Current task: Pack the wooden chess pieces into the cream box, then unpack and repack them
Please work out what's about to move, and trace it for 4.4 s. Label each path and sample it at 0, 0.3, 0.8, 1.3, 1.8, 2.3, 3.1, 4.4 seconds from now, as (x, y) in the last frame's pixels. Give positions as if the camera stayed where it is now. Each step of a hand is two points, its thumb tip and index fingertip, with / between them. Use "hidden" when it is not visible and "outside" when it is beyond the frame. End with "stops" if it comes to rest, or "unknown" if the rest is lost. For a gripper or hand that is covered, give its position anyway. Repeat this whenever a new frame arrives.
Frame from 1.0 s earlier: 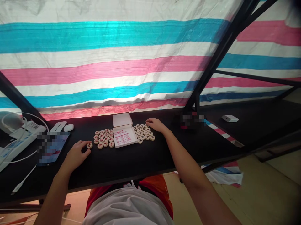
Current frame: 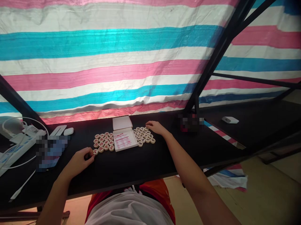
folded paper chessboard: (123, 141) (123, 141) (123, 141) (123, 141) (126, 140) (124, 140) (103, 124) (106, 128)
left hand: (94, 156)/(91, 159) (95, 154)/(90, 159) (95, 154)/(91, 159) (97, 153)/(95, 157) (126, 140)/(126, 138) (125, 136)/(123, 137) (102, 120)/(100, 121) (101, 132)/(102, 132)

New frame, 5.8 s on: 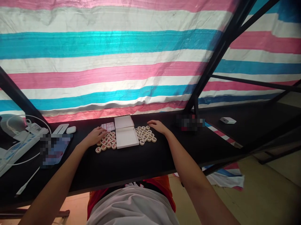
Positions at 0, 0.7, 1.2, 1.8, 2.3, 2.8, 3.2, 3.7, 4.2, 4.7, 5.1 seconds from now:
wooden chess piece with black character: hidden hidden (148, 127) (148, 127) (148, 127) (148, 127) (147, 127) (146, 123) (132, 130) stops
right hand: (150, 125)/(147, 124) (151, 125)/(146, 125) (151, 125)/(147, 124) (150, 125)/(146, 124) (149, 126)/(146, 125) (150, 126)/(146, 125) (148, 127)/(146, 125) (146, 124)/(146, 123) (131, 132)/(131, 132) stops

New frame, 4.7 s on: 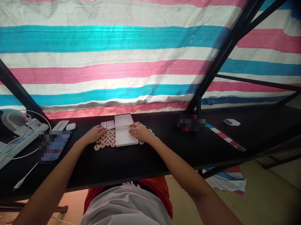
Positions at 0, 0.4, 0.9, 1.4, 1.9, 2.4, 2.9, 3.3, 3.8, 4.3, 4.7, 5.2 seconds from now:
wooden chess piece with black character: (144, 127) (144, 127) (144, 127) (143, 126) (145, 125) (135, 133) stops
right hand: (130, 132)/(129, 132) (131, 130)/(130, 130) (148, 127)/(144, 126) (144, 127)/(143, 126) (144, 125)/(145, 125) (132, 134)/(131, 134) (133, 133)/(132, 133) (133, 133)/(130, 130) (133, 131)/(130, 126) (131, 133)/(130, 132) (132, 134)/(131, 133) (132, 133)/(130, 130)

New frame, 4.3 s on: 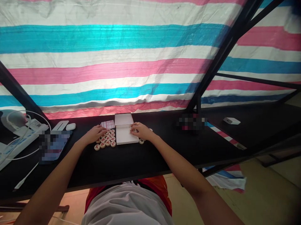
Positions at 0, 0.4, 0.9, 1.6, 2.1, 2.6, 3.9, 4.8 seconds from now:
wooden chess piece with black character: hidden hidden hidden hidden hidden (143, 127) (140, 124) (134, 133)
right hand: (131, 133)/(130, 132) (132, 133)/(131, 132) (132, 132)/(130, 130) (144, 127)/(143, 125) (144, 127)/(143, 127) (145, 129)/(143, 127) (141, 127)/(138, 124) (134, 136)/(131, 130)

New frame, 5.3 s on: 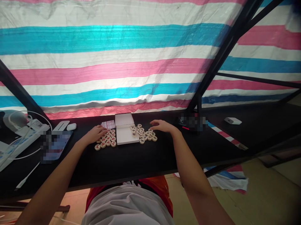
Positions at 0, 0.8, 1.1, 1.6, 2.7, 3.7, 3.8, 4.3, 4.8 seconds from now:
wooden chess piece with black character: (150, 129) (151, 125) (135, 135) (136, 135) (136, 135) (137, 138) stops
left hand: (107, 130)/(107, 131) (107, 131)/(108, 131) (107, 131)/(108, 131) (107, 130)/(107, 131) (108, 128)/(108, 129) (123, 143)/(122, 142) (120, 138)/(120, 139) (105, 127)/(106, 128) (107, 131)/(109, 131)
right hand: (150, 129)/(150, 125) (150, 126)/(149, 124) (136, 138)/(135, 136) (132, 140)/(135, 137) (133, 139)/(133, 137) (138, 127)/(136, 128) (140, 124)/(140, 127) (148, 120)/(143, 125) (143, 126)/(142, 126)

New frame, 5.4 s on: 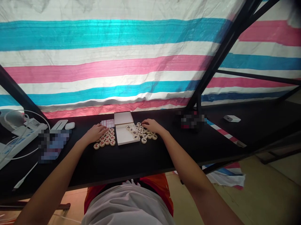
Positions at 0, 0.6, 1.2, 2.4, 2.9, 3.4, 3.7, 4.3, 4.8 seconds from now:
wooden chess piece with black character: (139, 124) (139, 124) (139, 124) (139, 124) (136, 121) (130, 124) stops
left hand: (107, 130)/(108, 130) (106, 131)/(109, 130) (113, 127)/(113, 127) (128, 135)/(129, 135) (125, 147)/(128, 144) (124, 151)/(128, 149) (124, 150)/(127, 149) (134, 165)/(138, 162) (134, 158)/(136, 155)
right hand: (143, 125)/(141, 125) (142, 125)/(141, 125) (142, 125)/(141, 125) (142, 128)/(141, 126) (136, 123)/(137, 122) (132, 124)/(130, 123) (140, 124)/(135, 124) (140, 124)/(138, 122) (142, 122)/(135, 121)

